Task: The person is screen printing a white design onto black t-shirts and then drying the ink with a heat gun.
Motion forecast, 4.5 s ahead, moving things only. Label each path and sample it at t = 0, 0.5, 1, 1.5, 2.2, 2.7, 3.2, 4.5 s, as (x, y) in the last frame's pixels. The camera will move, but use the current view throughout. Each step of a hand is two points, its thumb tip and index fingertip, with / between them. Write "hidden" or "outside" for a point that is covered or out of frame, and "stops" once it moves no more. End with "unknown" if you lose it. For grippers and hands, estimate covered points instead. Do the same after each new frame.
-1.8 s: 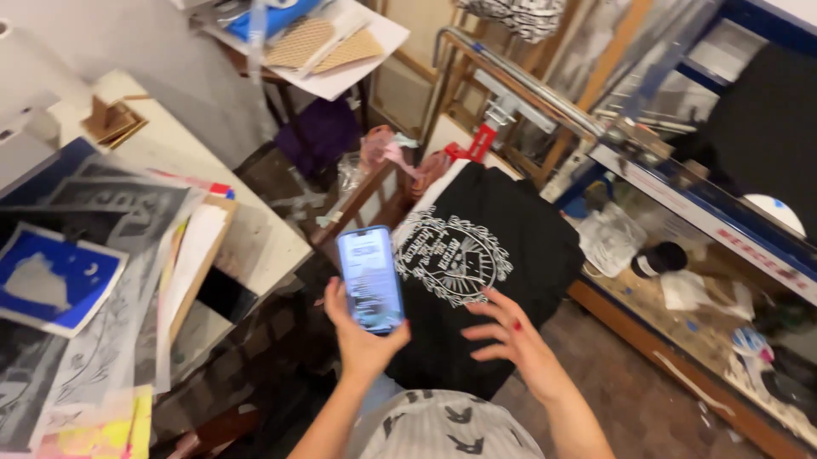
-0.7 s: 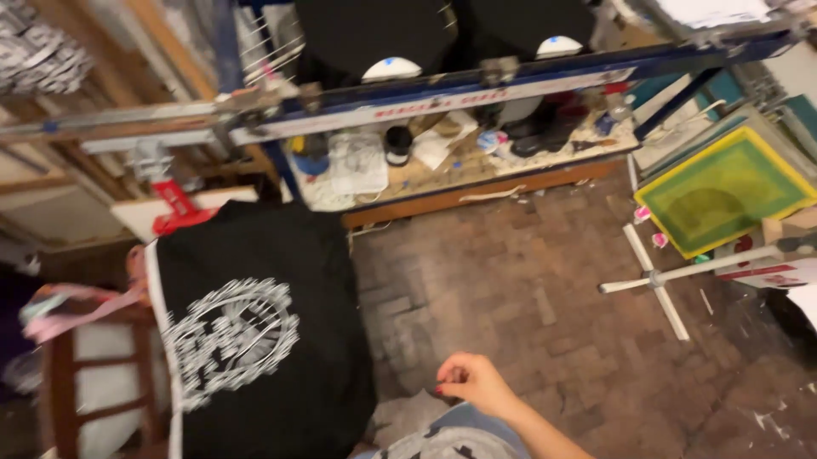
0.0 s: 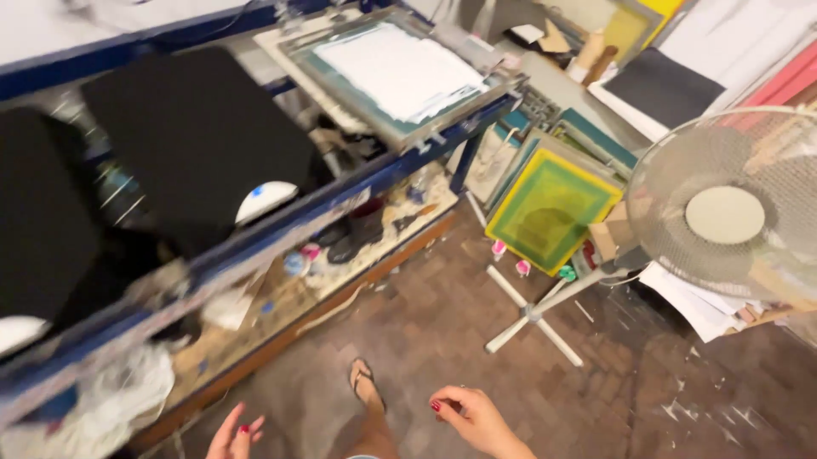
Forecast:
green printing screen with white ink: (396, 74) (396, 74) (402, 76) (403, 79) (386, 53) (383, 54) (218, 65) (245, 147)
metal-handled squeegee: (465, 46) (465, 46) (459, 53) (451, 49) (454, 38) (458, 36) (349, 28) (333, 103)
left hand: (251, 427)/(248, 406) (381, 172)/(382, 151) (372, 135)/(337, 140) (350, 118)/(339, 148) (343, 87)/(327, 109) (328, 103)/(323, 126) (102, 168)/(125, 182) (151, 215)/(163, 239)
right hand: (439, 405)/(434, 409) (500, 118)/(503, 114) (457, 62)/(474, 69) (458, 47)/(456, 53) (471, 37)/(463, 51) (471, 36)/(462, 52) (372, 35)/(356, 51) (342, 99)/(343, 113)

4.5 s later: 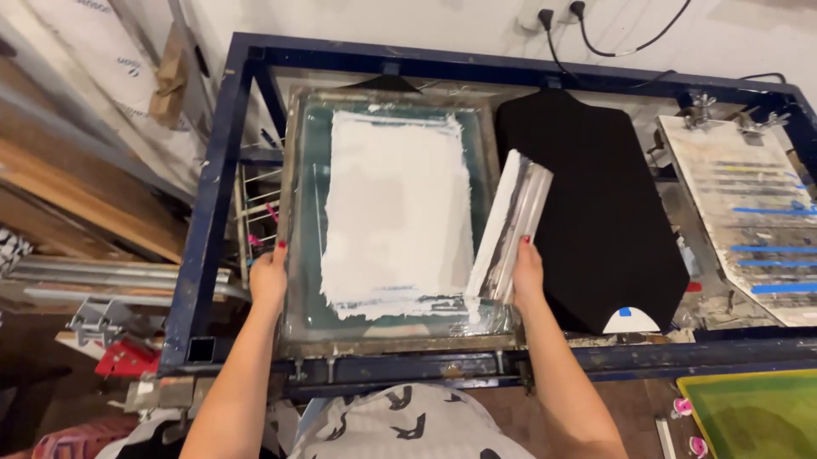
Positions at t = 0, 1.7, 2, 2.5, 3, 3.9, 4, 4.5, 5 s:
green printing screen with white ink: (396, 219) (393, 206) (393, 206) (393, 206) (393, 206) (393, 206) (393, 206) (395, 213) (403, 204)
metal-handled squeegee: (511, 229) (390, 99) (396, 104) (400, 128) (401, 206) (398, 246) (403, 236) (498, 220) (528, 208)
right hand: (522, 235)/(516, 238) (388, 115)/(413, 107) (394, 121)/(416, 111) (398, 155)/(423, 136) (398, 239)/(430, 225) (395, 274)/(426, 257) (413, 249)/(438, 240) (509, 216)/(510, 241) (537, 209)/(536, 231)

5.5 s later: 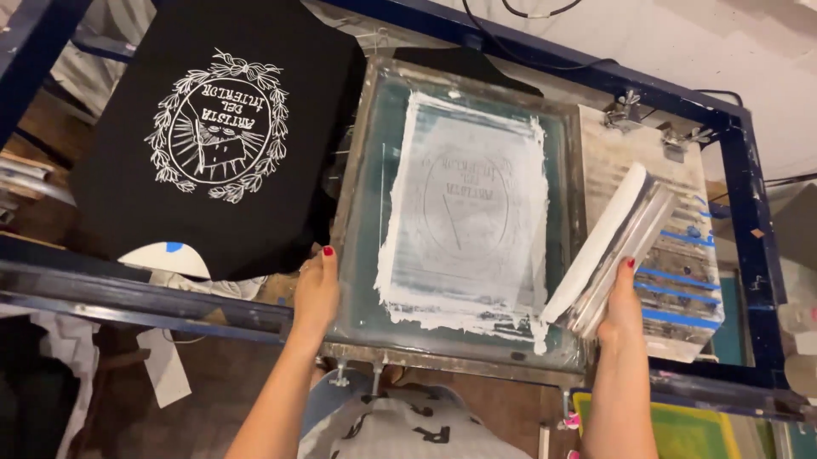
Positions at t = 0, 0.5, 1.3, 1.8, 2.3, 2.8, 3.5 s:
green printing screen with white ink: (462, 219) (460, 232) (444, 248) (454, 240) (462, 233) (461, 229) (492, 176)
metal-handled squeegee: (613, 252) (602, 221) (476, 118) (472, 210) (470, 317) (578, 235) (639, 218)
left hand: (328, 245)/(327, 256) (343, 256)/(329, 265) (303, 323)/(307, 321) (312, 311)/(318, 313) (332, 288)/(323, 270) (329, 217)/(334, 233) (341, 200)/(347, 204)
right hand: (623, 244)/(602, 266) (610, 213)/(621, 233) (475, 128)/(495, 121) (464, 223)/(487, 206) (480, 328)/(508, 316) (593, 229)/(595, 252) (649, 228)/(627, 228)

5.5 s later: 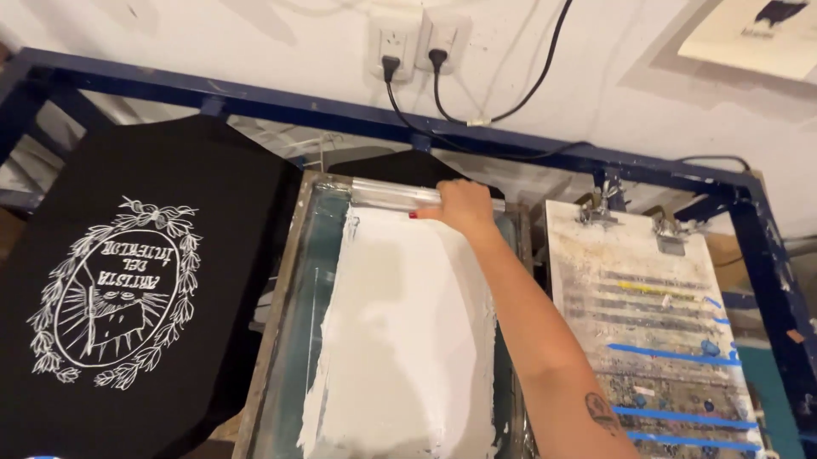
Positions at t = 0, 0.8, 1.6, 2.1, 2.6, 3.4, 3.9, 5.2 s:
green printing screen with white ink: (398, 338) (398, 338) (398, 338) (406, 324) (412, 330) (650, 383) (657, 404) (646, 410)
metal-handled squeegee: (425, 198) (429, 253) (414, 454) (495, 372) (540, 356) outside outside (671, 270)
right hand: (415, 213)/(443, 201) (411, 272)/(447, 254) outside/(439, 453) (501, 377)/(517, 378) (561, 357)/(548, 371) outside outside (673, 285)/(679, 264)

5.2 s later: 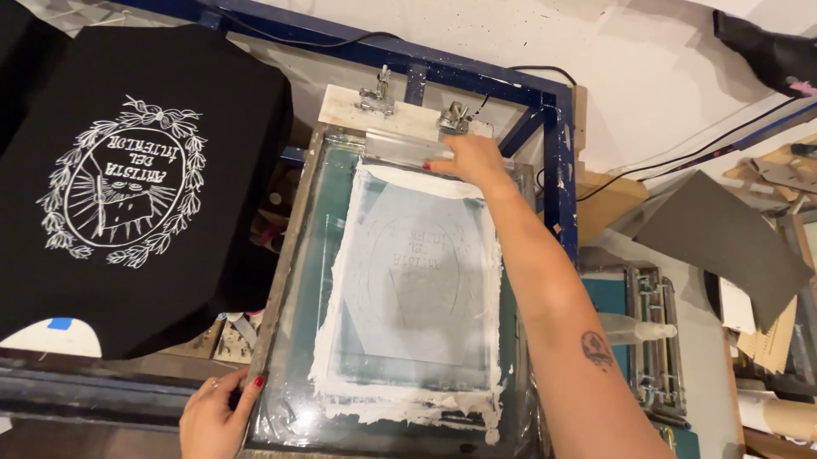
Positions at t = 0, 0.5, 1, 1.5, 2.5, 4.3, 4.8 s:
metal-handled squeegee: (430, 156) (424, 298) (420, 381) (542, 304) (545, 326) hidden hidden
left hand: (254, 379)/(251, 368) (255, 364)/(257, 359) (257, 363)/(257, 361) (263, 358)/(258, 353) (261, 367)/(262, 332) unknown
right hand: (425, 167)/(446, 153) (411, 311)/(442, 296) (416, 392)/(438, 374) (539, 304)/(550, 305) (551, 332)/(555, 338) outside outside

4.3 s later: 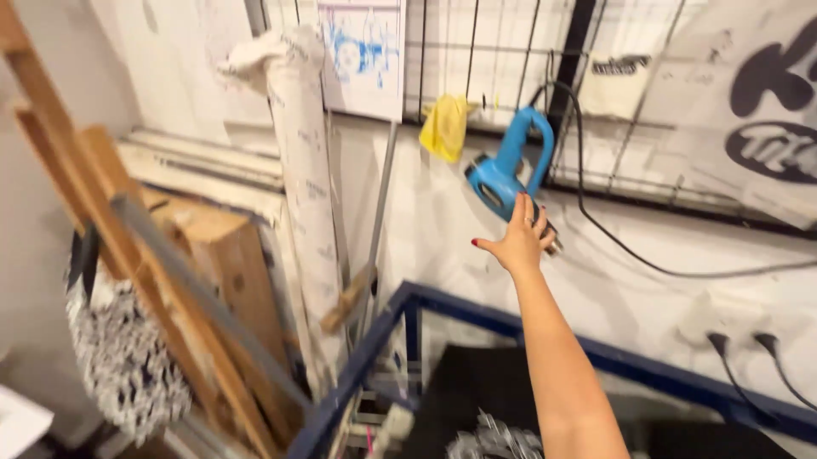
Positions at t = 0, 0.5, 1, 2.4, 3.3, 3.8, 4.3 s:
blue heat gun: (508, 179) (513, 148) (530, 299) (539, 374) (584, 394) (602, 435) outside
right hand: (479, 248)/(522, 200) (487, 195)/(535, 157) (496, 340)/(532, 299) (492, 399)/(543, 368) (532, 415)/(581, 394) outside/(585, 431) outside

